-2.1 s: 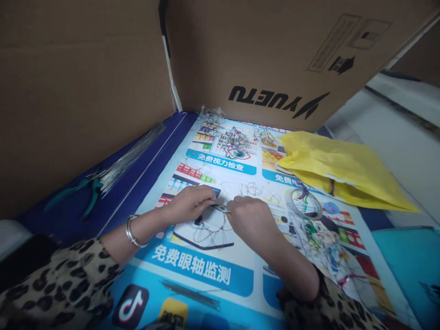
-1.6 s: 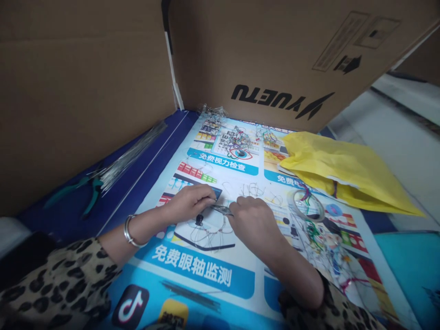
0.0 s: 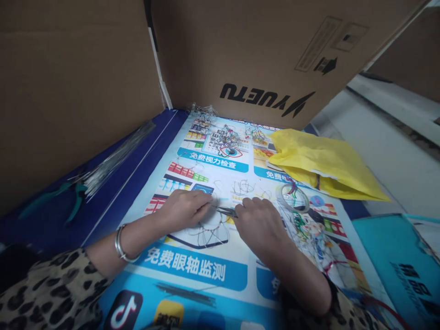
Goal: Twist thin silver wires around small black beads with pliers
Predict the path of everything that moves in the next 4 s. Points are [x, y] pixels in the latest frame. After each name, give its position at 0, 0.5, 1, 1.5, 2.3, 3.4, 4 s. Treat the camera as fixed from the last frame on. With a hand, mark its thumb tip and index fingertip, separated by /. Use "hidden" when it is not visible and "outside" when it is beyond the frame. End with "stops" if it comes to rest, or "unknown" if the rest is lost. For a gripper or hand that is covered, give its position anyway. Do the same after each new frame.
left hand: [208, 204]/[210, 203] [211, 203]/[211, 204] [212, 205]/[210, 206] [212, 203]/[211, 204] [212, 202]/[211, 203] [208, 207]/[217, 208] [210, 209]/[219, 206]

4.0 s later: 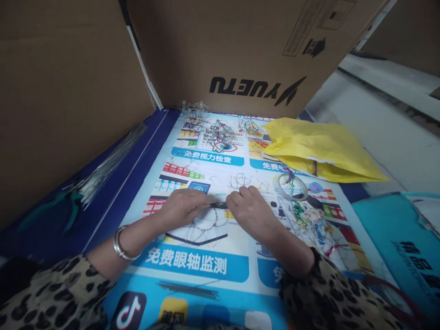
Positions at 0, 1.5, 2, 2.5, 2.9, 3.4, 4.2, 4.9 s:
left hand: [206, 205]/[215, 202] [206, 203]/[205, 207] [204, 203]/[204, 207] [203, 203]/[202, 208] [203, 201]/[202, 205] stops

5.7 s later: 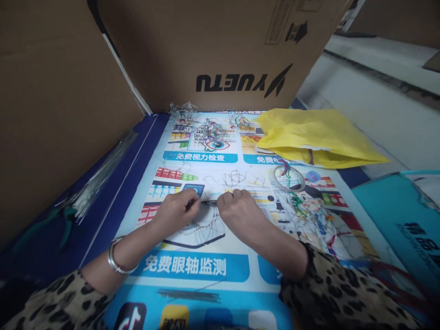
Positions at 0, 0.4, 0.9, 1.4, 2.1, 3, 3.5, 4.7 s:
small yellow-handled pliers: [217, 204] [216, 203] [225, 202] [228, 218] [220, 247] [223, 233] [231, 191] [216, 177]
flower-shaped silver wire frame: [203, 224] [204, 224] [203, 223] [195, 226] [199, 230] stops
left hand: [196, 202]/[196, 206] [196, 202]/[196, 206] [191, 197]/[194, 192] [189, 201]/[192, 199] [193, 214]/[202, 204] [190, 213]/[192, 209] [184, 210]/[192, 203] [165, 196]/[172, 193]
right hand: [229, 206]/[226, 207] [228, 205]/[225, 206] [231, 202]/[228, 199] [233, 217]/[225, 209] [220, 242]/[209, 234] [227, 226]/[214, 221] [227, 194]/[226, 190] [219, 180]/[219, 180]

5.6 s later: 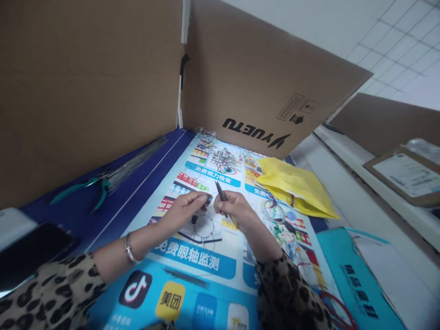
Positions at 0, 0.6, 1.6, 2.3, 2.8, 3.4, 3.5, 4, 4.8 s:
small yellow-handled pliers: [225, 201] [241, 203] [230, 209] [229, 211] [227, 210] [230, 208] [229, 209] [225, 213] [225, 213]
small thin silver wire piece: [211, 198] [215, 190] [214, 198] [214, 201] [213, 197] [215, 196] [214, 197] [212, 206] [210, 207]
left hand: [205, 197]/[210, 198] [215, 183]/[210, 189] [215, 190]/[214, 191] [215, 192]/[216, 194] [218, 187]/[211, 190] [217, 185]/[210, 189] [216, 186]/[209, 190] [220, 196]/[214, 199] [219, 197]/[216, 200]
right hand: [218, 204]/[217, 207] [239, 197]/[228, 195] [232, 209]/[231, 202] [233, 209]/[230, 204] [224, 213]/[228, 206] [225, 210]/[228, 206] [228, 210]/[230, 204] [231, 212]/[227, 205] [230, 212]/[227, 207]

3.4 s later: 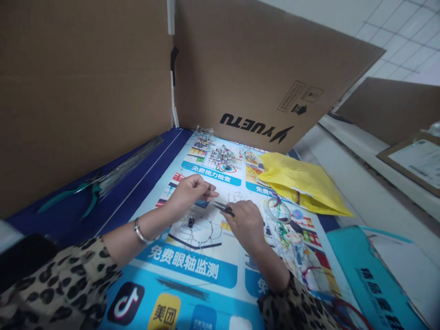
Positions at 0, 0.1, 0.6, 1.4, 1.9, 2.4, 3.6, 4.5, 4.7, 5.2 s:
small yellow-handled pliers: [228, 210] [228, 211] [223, 216] stops
small thin silver wire piece: [210, 197] [210, 199] [208, 209] [206, 210] [206, 210] [206, 210] [205, 212] [205, 210] stops
left hand: [212, 186]/[205, 190] [211, 187]/[204, 191] [216, 197]/[210, 201] [216, 199]/[212, 201] [216, 198]/[214, 201] [215, 200]/[214, 202] [215, 201]/[210, 202] [214, 201]/[212, 203] [213, 199]/[210, 201] [217, 198]/[209, 200]
right hand: [223, 212]/[227, 208] [226, 212]/[228, 205] [229, 214]/[225, 207] [228, 214]/[224, 208] [228, 215]/[223, 209] [227, 214]/[224, 209] [225, 215]/[224, 212] [226, 215]/[224, 212] [225, 215]/[224, 211] [221, 218]/[223, 216]

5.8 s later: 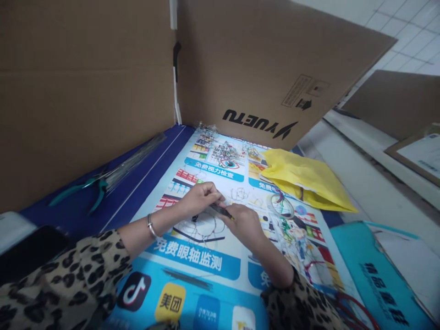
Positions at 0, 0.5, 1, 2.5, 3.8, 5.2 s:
small thin silver wire piece: [212, 203] [216, 207] [218, 210] [219, 198] stops
left hand: [222, 196]/[217, 200] [224, 201]/[217, 205] [224, 204]/[217, 208] [220, 187]/[211, 192] stops
right hand: [219, 216]/[223, 214] [219, 221]/[228, 227] [218, 225]/[229, 229] [226, 208]/[230, 211] stops

